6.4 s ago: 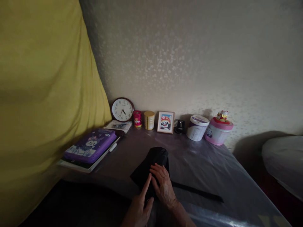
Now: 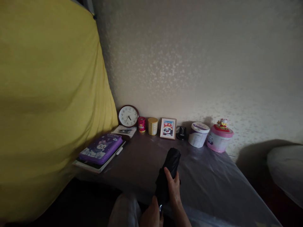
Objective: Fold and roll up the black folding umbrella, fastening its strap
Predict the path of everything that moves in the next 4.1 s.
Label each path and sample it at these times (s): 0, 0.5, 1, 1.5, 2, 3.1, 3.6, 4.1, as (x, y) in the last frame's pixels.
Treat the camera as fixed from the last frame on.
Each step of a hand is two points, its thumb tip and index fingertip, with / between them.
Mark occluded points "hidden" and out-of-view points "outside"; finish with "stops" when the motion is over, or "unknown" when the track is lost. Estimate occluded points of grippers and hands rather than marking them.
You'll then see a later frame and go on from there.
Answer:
black folding umbrella: (167, 178) (166, 177) (167, 180) (166, 183) (166, 183) (166, 185) (165, 186) (163, 188)

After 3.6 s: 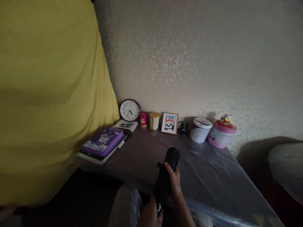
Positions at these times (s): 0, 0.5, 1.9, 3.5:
black folding umbrella: (166, 178) (164, 180) (154, 184) (154, 182)
right hand: (166, 163)/(168, 164) (166, 164)/(166, 164) (154, 169)/(152, 175) (158, 169)/(160, 161)

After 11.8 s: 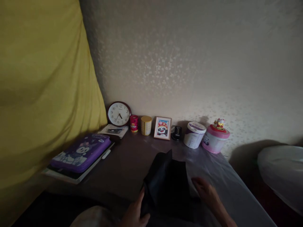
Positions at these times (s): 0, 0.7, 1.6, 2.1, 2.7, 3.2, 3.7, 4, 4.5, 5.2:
left hand: (146, 214)/(145, 189) (145, 217)/(143, 188) (147, 218)/(144, 193) (148, 208)/(143, 185) (149, 212)/(148, 185) (149, 212)/(146, 187) (149, 212)/(147, 187) (149, 210)/(147, 187) stops
right hand: (193, 181)/(191, 182) (171, 156)/(170, 153) (161, 152)/(162, 156) (160, 154)/(160, 157) (157, 162)/(156, 163) (157, 160)/(155, 162) (155, 163)/(153, 165) (172, 158)/(169, 155) (192, 182)/(184, 175) (166, 167)/(162, 166)

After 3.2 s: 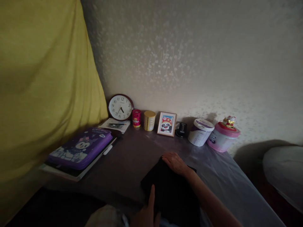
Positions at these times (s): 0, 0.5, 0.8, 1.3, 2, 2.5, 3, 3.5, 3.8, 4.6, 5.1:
black folding umbrella: (168, 188) (168, 190) (170, 191) (170, 191) (170, 191) (167, 188) (167, 182) (168, 179) stops
left hand: (155, 214)/(152, 186) (156, 214)/(152, 187) (156, 213)/(153, 187) (156, 210)/(152, 187) (155, 212)/(151, 189) (153, 206)/(151, 185) (153, 202)/(149, 177) (153, 202)/(159, 177) (153, 200)/(157, 176) (153, 198)/(152, 175) (153, 196)/(151, 174)
right hand: (163, 159)/(160, 160) (161, 162)/(159, 163) (179, 157)/(175, 154) (202, 185)/(193, 176) (175, 167)/(170, 166) (164, 162)/(160, 161) (164, 157)/(159, 157) (163, 157)/(159, 155) (164, 166)/(160, 165) (165, 154)/(162, 153) (196, 167)/(191, 163)

